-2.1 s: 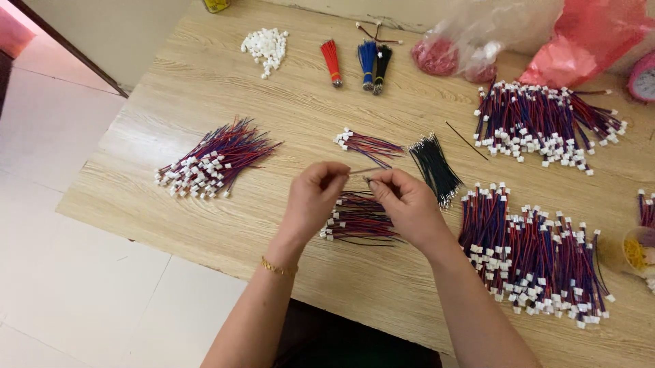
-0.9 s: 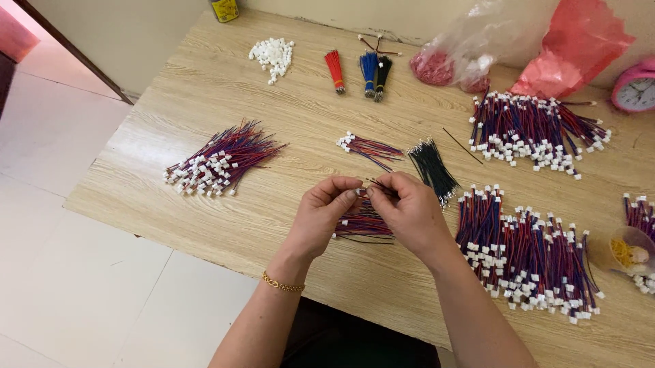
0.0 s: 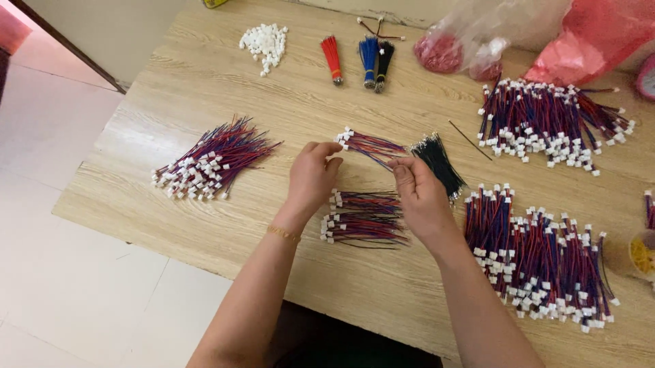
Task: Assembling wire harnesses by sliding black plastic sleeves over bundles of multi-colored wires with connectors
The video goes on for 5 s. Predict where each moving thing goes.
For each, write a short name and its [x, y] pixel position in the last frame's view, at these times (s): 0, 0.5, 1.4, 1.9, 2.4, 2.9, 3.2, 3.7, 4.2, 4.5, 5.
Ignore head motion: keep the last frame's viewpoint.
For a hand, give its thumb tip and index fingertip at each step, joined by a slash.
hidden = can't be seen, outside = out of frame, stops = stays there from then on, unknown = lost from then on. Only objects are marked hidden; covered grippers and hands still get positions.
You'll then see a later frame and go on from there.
red and blue wire pair with white connector: hidden [358, 152] [353, 194] [355, 195] [356, 191] [363, 186] [363, 186] hidden hidden hidden hidden
red and blue wire pair with white connector: hidden hidden hidden hidden hidden hidden hidden [355, 178] [356, 192] stops
few black wires: [399, 164] [386, 176] [369, 196] [369, 195] [367, 187] [395, 155] [389, 167] [373, 184] [367, 196] stops
left hand: [340, 159]/[338, 148] [345, 156]/[345, 148] [345, 194]/[350, 185] [349, 192]/[353, 184] [354, 190]/[358, 181] [336, 155]/[337, 145] [344, 145]/[342, 144] [342, 174]/[344, 170] [345, 185]/[355, 186] stops
right hand: [401, 165]/[391, 167] [383, 175]/[379, 178] [365, 198]/[365, 195] [363, 198]/[364, 197] [362, 188]/[362, 187] [394, 162]/[384, 163] [384, 172]/[385, 174] [372, 188]/[370, 185] [365, 198]/[366, 197] [366, 198]/[368, 201] [366, 195]/[370, 195]

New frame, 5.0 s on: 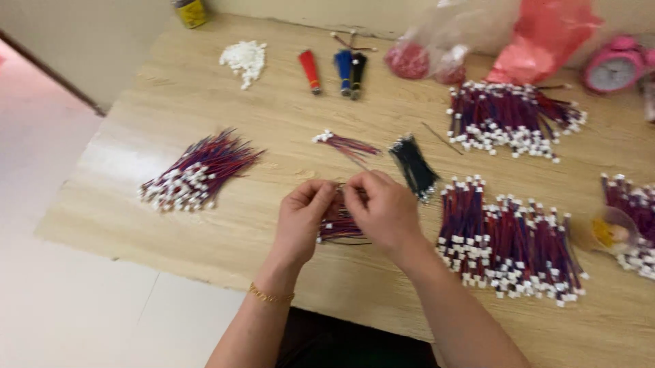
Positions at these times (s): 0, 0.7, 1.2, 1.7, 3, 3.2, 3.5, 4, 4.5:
red and blue wire pair with white connector: hidden hidden hidden [340, 145] [333, 182] [334, 181] [334, 185] [345, 187] [347, 188]
single black wire: [442, 138] [442, 138] [431, 124] [371, 123] [341, 183] [341, 180] [338, 183] [347, 184] [349, 184]
left hand: [330, 187]/[335, 189] [324, 187]/[322, 188] [322, 141]/[316, 129] [326, 142]/[323, 137] [319, 184]/[325, 176] [320, 184]/[324, 177] [325, 187]/[329, 178] [319, 191]/[320, 183] [317, 149]/[310, 138]
right hand: [346, 190]/[350, 191] [394, 136]/[396, 135] [433, 123]/[439, 129] [377, 125]/[376, 129] [340, 183]/[343, 186] [342, 181]/[343, 186] [334, 183]/[337, 186] [400, 149]/[410, 145] [410, 147]/[419, 150]

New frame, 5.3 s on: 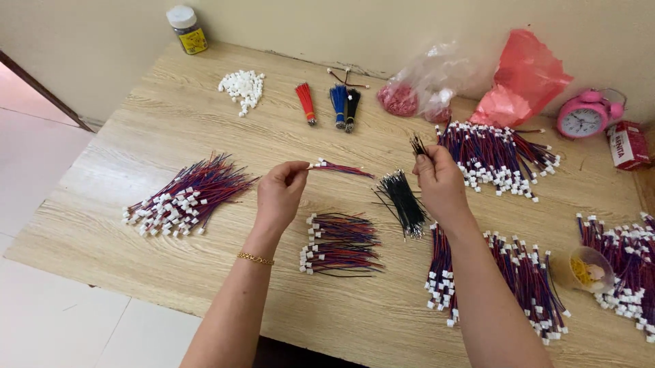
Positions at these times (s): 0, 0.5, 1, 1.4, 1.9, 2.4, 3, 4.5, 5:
red and blue wire pair with white connector: [330, 169] [330, 188] [387, 212] [410, 192] [419, 194] [425, 190] [434, 189] [331, 216] [356, 243]
bunch of black wires: [420, 151] [419, 176] [432, 182] [433, 190] [446, 196] [506, 225] [463, 249] [362, 248] [373, 247]
pile of wire harnesses with white connectors: [498, 281] [498, 281] [498, 281] [498, 281] [498, 281] [498, 281] [521, 278] [521, 286] [521, 286]
left hand: [303, 175]/[306, 166] [304, 189]/[306, 183] [357, 204]/[365, 201] [394, 194]/[399, 194] [401, 195]/[405, 195] [397, 195]/[402, 196] [404, 194]/[407, 194] [308, 219]/[309, 210] [357, 246]/[360, 239]
right hand: [422, 156]/[417, 158] [418, 180]/[410, 180] [438, 168]/[435, 165] [437, 179]/[434, 177] [457, 183]/[453, 181] [513, 220]/[511, 215] [479, 234]/[477, 237] [364, 255]/[355, 254] [372, 249]/[363, 252]

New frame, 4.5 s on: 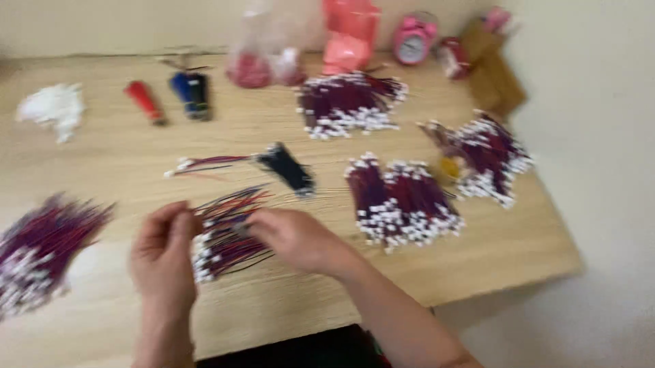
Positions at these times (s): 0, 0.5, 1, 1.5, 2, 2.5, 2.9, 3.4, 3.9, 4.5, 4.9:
red and blue wire pair with white connector: [213, 204] [246, 222] [244, 222] [244, 224] [241, 224] [242, 228] [243, 229] [241, 217] hidden hidden hidden
red and blue wire pair with white connector: [194, 172] [194, 172] [194, 172] [194, 172] [194, 172] [194, 172] [194, 172] [194, 172] [194, 172] [214, 206] [229, 217]
bunch of black wires: [249, 224] [258, 220] [252, 220] [258, 219] [248, 222] [253, 223] [258, 222] [271, 196] [262, 186] [248, 197] [245, 209]
left hand: [187, 216]/[185, 207] [247, 224]/[250, 216] [245, 221]/[247, 217] [241, 227]/[245, 221] [235, 229]/[233, 215] [237, 233]/[236, 217] [245, 232]/[243, 217] [224, 235]/[225, 221] [203, 172]/[193, 159] [200, 209]/[199, 199] [227, 216]/[230, 210]
right hand: [250, 230]/[246, 232] [255, 221]/[252, 227] [246, 224]/[245, 227] [240, 226]/[242, 223] [235, 230]/[239, 223] [237, 229]/[241, 223] [246, 231]/[247, 225] [262, 200]/[262, 208] [254, 190]/[259, 193] [240, 203]/[240, 202] [234, 217]/[234, 214]

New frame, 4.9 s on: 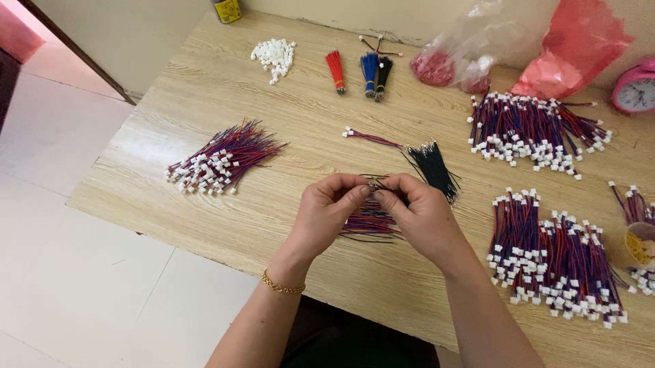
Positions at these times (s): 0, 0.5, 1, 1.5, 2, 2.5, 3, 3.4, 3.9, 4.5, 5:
red and blue wire pair with white connector: [368, 190] [369, 189] [370, 192] [370, 193] [366, 193] [370, 172] hidden hidden hidden hidden hidden
red and blue wire pair with white connector: hidden hidden hidden hidden hidden [372, 138] [347, 125] [372, 181] [368, 184] stops
bunch of black wires: [389, 189] [397, 186] [394, 188] [391, 189] [379, 191] [418, 151] [411, 163] [398, 179] [398, 182] [390, 183] [389, 184]
left hand: [368, 189]/[370, 184] [359, 189]/[367, 181] [364, 193]/[366, 178] [366, 194]/[366, 180] [364, 197]/[364, 180] [342, 143]/[338, 135] [334, 136]/[329, 128] [368, 177]/[370, 169] [363, 185]/[365, 177] [355, 187]/[361, 183] [361, 188]/[365, 181]
right hand: [378, 192]/[376, 189] [386, 188]/[383, 183] [384, 193]/[381, 191] [381, 193]/[381, 191] [373, 196]/[375, 193] [417, 156]/[410, 156] [399, 166]/[400, 166] [385, 180]/[383, 182] [380, 184]/[380, 185] [378, 186]/[379, 183] [375, 186]/[380, 180]

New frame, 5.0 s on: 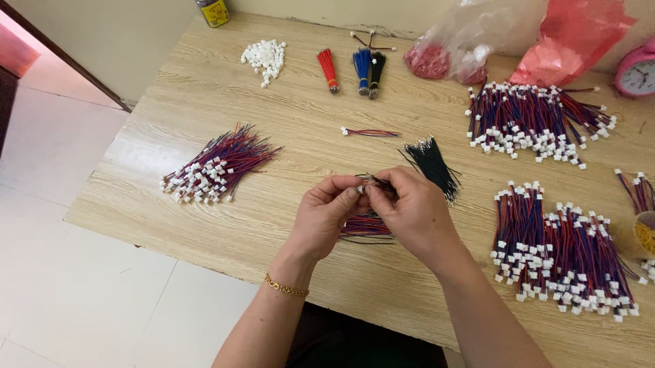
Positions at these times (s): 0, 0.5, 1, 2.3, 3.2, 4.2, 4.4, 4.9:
red and blue wire pair with white connector: [370, 132] [370, 132] [371, 132] [364, 192] [365, 190] [366, 174] hidden hidden
red and blue wire pair with white connector: [370, 134] [370, 134] [370, 134] [370, 134] [370, 134] [364, 136] [369, 172] [368, 186]
bunch of black wires: [383, 185] [406, 159] [404, 152] [388, 189] [381, 184] [398, 161] [386, 172] [383, 185]
left hand: [355, 190]/[359, 182] [345, 187]/[349, 181] [350, 137]/[349, 134] [358, 192]/[361, 183] [362, 191]/[365, 183] [342, 145]/[346, 139] [361, 170]/[366, 162] [362, 186]/[366, 183]
right hand: [368, 187]/[374, 181] [395, 157]/[388, 165] [401, 155]/[398, 161] [375, 190]/[378, 191] [369, 189]/[374, 189] [396, 160]/[388, 168] [381, 170]/[376, 180] [377, 184]/[374, 196]

